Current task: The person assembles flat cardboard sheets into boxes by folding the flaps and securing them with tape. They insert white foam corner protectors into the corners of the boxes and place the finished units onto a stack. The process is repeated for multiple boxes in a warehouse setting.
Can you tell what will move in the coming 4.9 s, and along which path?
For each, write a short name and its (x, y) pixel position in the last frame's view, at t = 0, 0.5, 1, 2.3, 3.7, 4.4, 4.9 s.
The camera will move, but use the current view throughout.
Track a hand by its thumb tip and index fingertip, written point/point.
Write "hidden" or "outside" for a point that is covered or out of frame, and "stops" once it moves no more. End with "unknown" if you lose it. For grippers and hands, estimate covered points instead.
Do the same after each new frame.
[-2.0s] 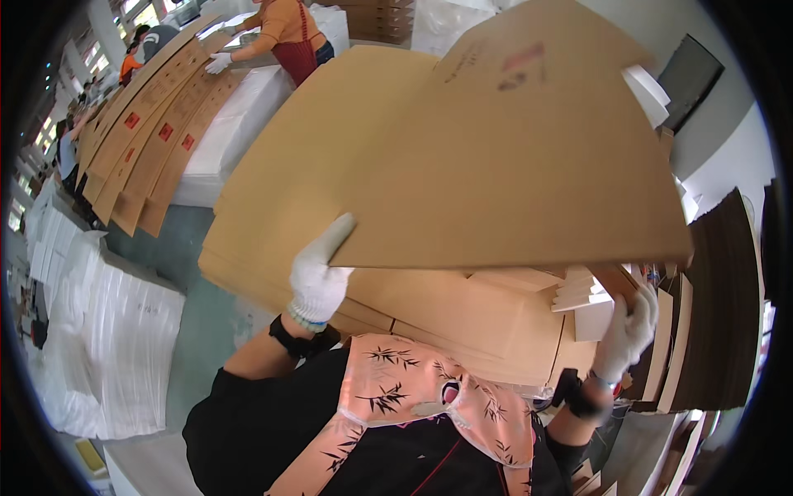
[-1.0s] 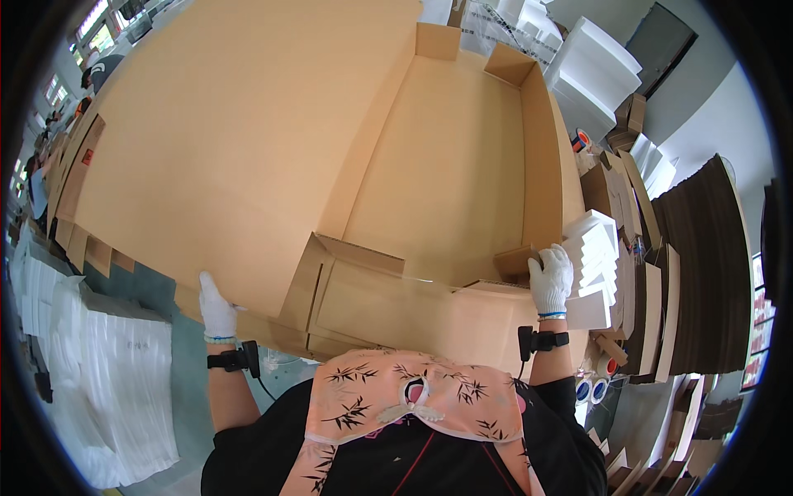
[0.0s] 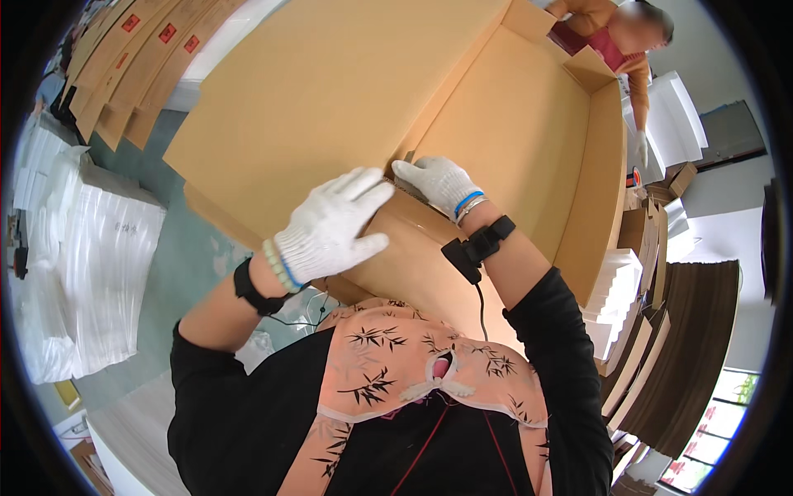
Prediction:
large cardboard box with lid: (458, 124) (460, 128) (534, 161) (518, 131) (569, 184) (534, 193) (536, 198)
short cardboard strip: hidden hidden (643, 375) (622, 362) (499, 216) (494, 273) (487, 272)
left hand: (378, 233)/(386, 184) (369, 205)/(388, 174) (352, 171)/(356, 154) (311, 213)/(313, 168) (471, 164)/(477, 142) (415, 238)/(417, 216) (406, 235)/(412, 211)
right hand: (395, 169)/(415, 177) (527, 225)/(516, 206) (545, 281)/(550, 280) (601, 411)/(603, 412) (616, 310)/(615, 300) (588, 329)/(598, 312) (593, 327)/(613, 336)

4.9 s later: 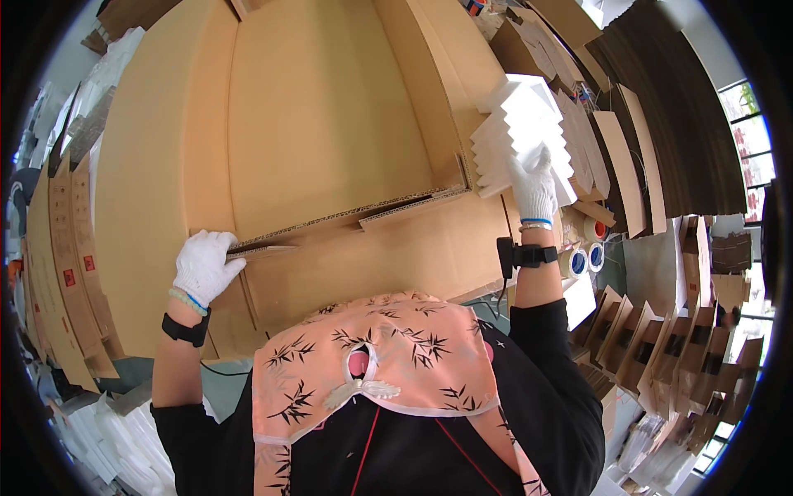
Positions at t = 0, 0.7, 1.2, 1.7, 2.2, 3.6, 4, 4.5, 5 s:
large cardboard box with lid: (297, 130) (235, 171) (215, 140) (232, 124) (294, 91) (261, 96) stops
short cardboard strip: (353, 216) (341, 237) stops
white foam corner protector: (533, 174) (289, 108) (208, 228) (220, 219) stops
white foam corner protector: (530, 157) (312, 67) (211, 193) (278, 155) (408, 179) (445, 182) stops
small white foam slab: hidden hidden hidden hidden (593, 323) (631, 263) (402, 155) (335, 213) (335, 213)
left hand: (239, 263)/(229, 243) (226, 274)/(216, 243) (218, 272)/(207, 242) (212, 279)/(203, 247) (213, 273)/(196, 243) (304, 297)/(288, 271) (295, 316)/(276, 295) (306, 324)/(283, 302) (319, 297)/(296, 276)
right hand: (513, 163)/(552, 151) (366, 138)/(351, 74) (232, 220)/(221, 195) (302, 164)/(276, 127) (411, 179)/(406, 158) (613, 303)/(611, 292) (469, 139)/(463, 109) (459, 213)/(458, 185) (570, 250)/(578, 235)

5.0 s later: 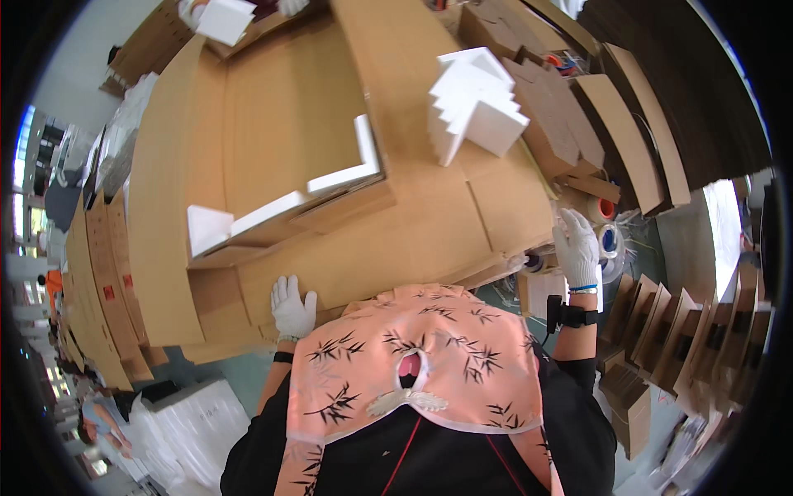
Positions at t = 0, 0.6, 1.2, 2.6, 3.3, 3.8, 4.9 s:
long cardboard strip with end flaps: (650, 118) (657, 118) (672, 164) (375, 58) (314, 192) (281, 223) (282, 229)
left hand: (310, 296)/(290, 278) (350, 306)/(329, 279) (339, 308)/(322, 283) (144, 239)/(167, 192) (178, 252)/(184, 250) (176, 273)/(175, 258) (182, 294)/(180, 280)
right hand: (559, 230)/(566, 211) (666, 198)/(680, 199) (680, 199)/(683, 201) (582, 247)/(571, 227) (536, 227)/(527, 228) (471, 208)/(464, 190) (470, 231)/(465, 210)

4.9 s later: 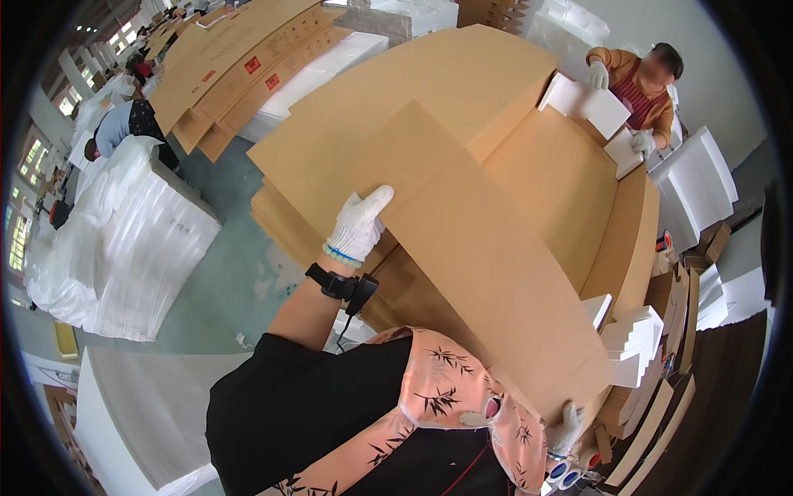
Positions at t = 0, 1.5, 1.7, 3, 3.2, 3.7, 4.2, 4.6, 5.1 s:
long cardboard strip with end flaps: (477, 254) (518, 274) (519, 276) (569, 247) (584, 219) (542, 235) (513, 265) (515, 232) (524, 210)
left hand: (388, 191)/(390, 175) (381, 192)/(381, 184) (382, 191)/(381, 184) (396, 193)/(394, 174) (395, 163)/(392, 139) (484, 129)/(480, 90) (451, 197)/(439, 192) (465, 180)/(472, 148) (183, 376)/(168, 370)
right hand: (572, 403)/(573, 387) (558, 361)/(559, 358) (560, 362)/(551, 362) (617, 378)/(631, 370) (642, 363)/(659, 352) (630, 319)/(636, 303) (585, 295)/(590, 297) (573, 275)/(584, 265) (591, 238)/(599, 228)

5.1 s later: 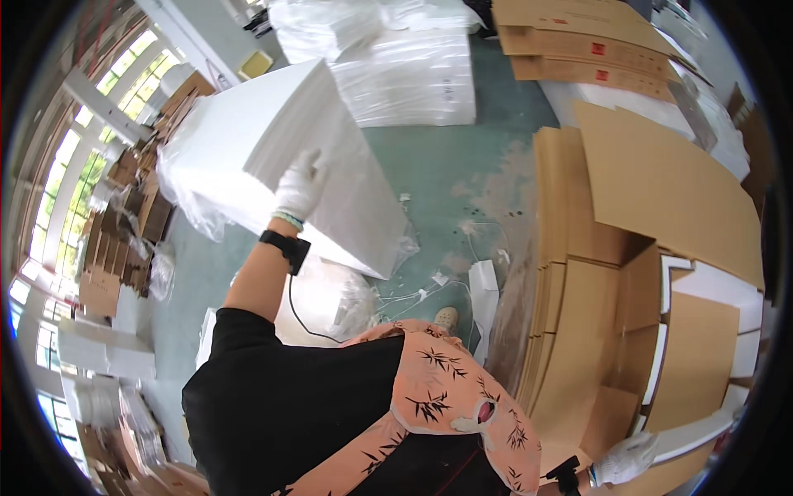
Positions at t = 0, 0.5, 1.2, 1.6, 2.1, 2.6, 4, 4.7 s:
large cardboard box with lid: (688, 322) (688, 322) (688, 322) (688, 322) (687, 302) (694, 288) stops
large white foam sheet: (242, 130) (264, 128) (257, 124) (615, 139) hidden hidden (693, 328) (676, 420)
left hand: (324, 168)/(317, 153) (297, 158)/(283, 137) (376, 176)/(378, 147) (606, 338)/(632, 332) (640, 298)/(664, 298) (623, 314)/(625, 301) (587, 238)/(596, 237) (517, 303)/(523, 305)
right hand: (649, 434)/(659, 436) (635, 309)/(649, 301) (566, 172)/(563, 161) (699, 288)/(691, 263) unknown

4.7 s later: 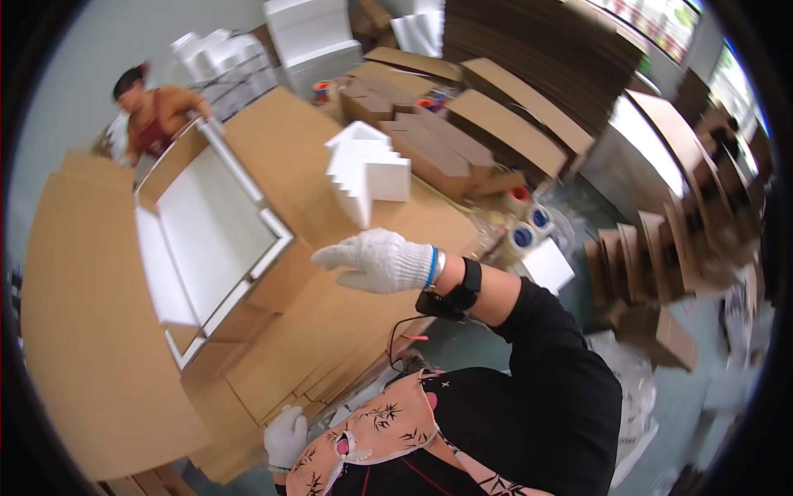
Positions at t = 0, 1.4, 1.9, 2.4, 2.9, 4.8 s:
left hand: (300, 418)/(298, 411) (761, 178)/(759, 168) unknown

